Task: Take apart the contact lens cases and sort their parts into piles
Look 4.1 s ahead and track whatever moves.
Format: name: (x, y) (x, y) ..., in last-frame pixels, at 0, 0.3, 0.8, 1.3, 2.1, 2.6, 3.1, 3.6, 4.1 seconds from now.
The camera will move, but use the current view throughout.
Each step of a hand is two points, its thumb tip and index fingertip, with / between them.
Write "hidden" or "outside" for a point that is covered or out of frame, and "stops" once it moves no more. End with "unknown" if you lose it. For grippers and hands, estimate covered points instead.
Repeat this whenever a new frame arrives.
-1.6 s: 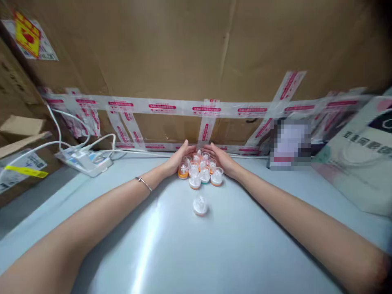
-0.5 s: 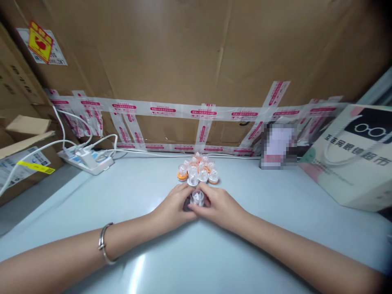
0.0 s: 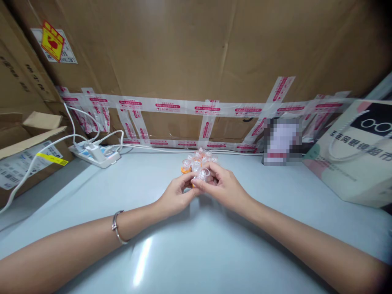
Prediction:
clear plastic lens case cup: (204, 175) (203, 154) (210, 187) (211, 188) (218, 186) (217, 190) (215, 193) stops
white hinged lens basket: (203, 176) (201, 156) (207, 187) (206, 196) (207, 197) (204, 204) (205, 203) (206, 205) (215, 192)
white round screw cap: (198, 180) (195, 161) (198, 182) (200, 201) (201, 199) (200, 207) (201, 207) (199, 209) (199, 197)
orange round lid: (194, 185) (190, 166) (196, 195) (195, 200) hidden hidden hidden hidden hidden
left hand: (204, 187)/(207, 180) (202, 169)/(204, 162) (207, 203)/(211, 200) (208, 209)/(208, 208) (206, 210)/(207, 196) (206, 222)/(204, 198) (204, 218)/(204, 204) (209, 221)/(203, 210) (202, 207)/(203, 195)
right hand: (195, 180)/(201, 178) (193, 163)/(199, 159) (197, 190)/(205, 189) (214, 187)/(213, 183) (213, 195)/(216, 188) (214, 197)/(215, 192) (203, 214)/(202, 200) (205, 210)/(200, 210) (213, 199)/(211, 190)

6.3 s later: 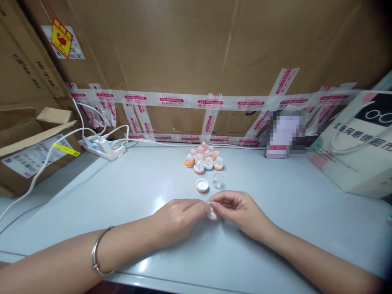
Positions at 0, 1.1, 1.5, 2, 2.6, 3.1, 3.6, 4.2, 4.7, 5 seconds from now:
white hinged lens basket: (212, 213) (210, 203) (206, 201) (207, 201) (213, 206) (211, 205) (211, 203) (211, 206) (208, 208) (208, 208)
left hand: (201, 214)/(212, 215) (202, 208)/(201, 209) (201, 205)/(203, 208) (202, 206)/(202, 209) (204, 212)/(205, 218) (212, 213)/(212, 205) (204, 209)/(207, 200) (208, 213)/(209, 205) (203, 195)/(207, 179) (206, 193)/(208, 182)
right hand: (210, 204)/(207, 208) (218, 197)/(212, 195) (209, 205)/(203, 197) (210, 200)/(205, 200) (212, 206)/(217, 205) (211, 204)/(218, 206) (218, 195)/(222, 197) (216, 201)/(215, 201) (226, 184)/(223, 187) (223, 188)/(220, 189)

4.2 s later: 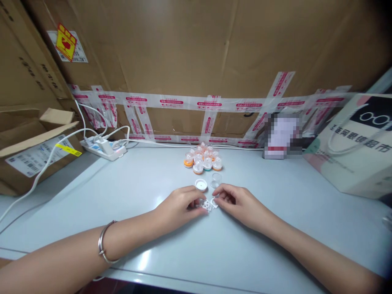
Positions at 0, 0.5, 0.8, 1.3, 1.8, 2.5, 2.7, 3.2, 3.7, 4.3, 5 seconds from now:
white round screw cap: (201, 185) (202, 186) (200, 185) (199, 188) (204, 184) (221, 195) hidden hidden hidden hidden hidden
left hand: (207, 211)/(207, 204) (201, 194)/(206, 178) (205, 192)/(207, 182) (203, 197)/(199, 186) (202, 198)/(201, 190) (200, 199)/(204, 188) (201, 198)/(203, 188) stops
right hand: (214, 199)/(213, 200) (224, 183)/(221, 187) (221, 187)/(218, 188) (198, 195)/(199, 185) (204, 191)/(203, 181) (222, 197)/(217, 186) (208, 190)/(204, 191) (203, 191)/(201, 194) (204, 194)/(203, 195) stops

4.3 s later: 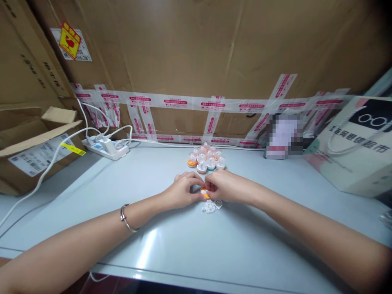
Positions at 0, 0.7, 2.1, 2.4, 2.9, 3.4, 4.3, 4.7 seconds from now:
left hand: (208, 200)/(209, 191) (209, 200)/(210, 190) (207, 198)/(209, 181) (207, 192)/(208, 193) (203, 191)/(200, 197) (194, 187)/(194, 189) (207, 197)/(207, 189) (206, 199)/(204, 189)
right hand: (209, 195)/(212, 195) (209, 195)/(210, 195) (208, 199)/(203, 184) (207, 199)/(208, 193) (209, 199)/(212, 196) (209, 198)/(208, 193) (208, 193)/(203, 190) (207, 192)/(207, 195)

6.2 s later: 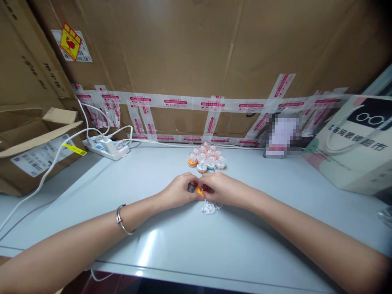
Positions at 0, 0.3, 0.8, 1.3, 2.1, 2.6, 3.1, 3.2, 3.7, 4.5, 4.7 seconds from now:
white round screw cap: (227, 198) (227, 198) (227, 198) (227, 198) (227, 198) (227, 198) (229, 198) (231, 187) (162, 161) (166, 159) (166, 159)
orange round lid: (200, 192) (200, 192) (202, 191) (199, 179) (186, 180) (171, 159) (174, 157) stops
left hand: (203, 198)/(203, 190) (205, 198)/(202, 190) (205, 198)/(205, 189) (200, 183)/(201, 175) (187, 185)/(190, 179) (177, 159)/(176, 152) (233, 206)/(231, 195) (232, 193)/(232, 182) (164, 164)/(163, 160) (222, 189)/(221, 194) (180, 166)/(180, 168)
right hand: (206, 192)/(204, 194) (208, 194)/(208, 194) (210, 191)/(204, 190) (229, 190)/(228, 191) (237, 191)/(239, 193) (239, 185)/(240, 187) (240, 184)/(241, 186) (242, 183)/(242, 184) (236, 182)/(235, 184) (221, 188)/(220, 195) (229, 182)/(223, 186)

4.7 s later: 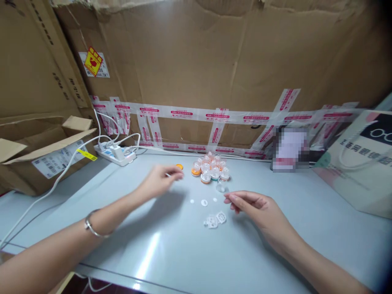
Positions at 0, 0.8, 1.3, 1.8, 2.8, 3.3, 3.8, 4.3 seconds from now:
clear plastic lens case cup: (222, 187) (222, 185) (224, 185) (195, 183) (155, 155) stops
left hand: (182, 176)/(183, 178) (145, 164)/(143, 165) (163, 159)/(162, 161) (195, 182)/(198, 173) (147, 161)/(144, 161) (142, 167)/(142, 169) (181, 199)/(185, 196) (192, 198)/(193, 201)
right hand: (230, 196)/(225, 199) (225, 188)/(230, 179) (222, 189)/(222, 184) (206, 203)/(208, 183) (231, 183)/(228, 178) (232, 185)/(228, 179) (216, 197)/(215, 195) (213, 196)/(210, 201)

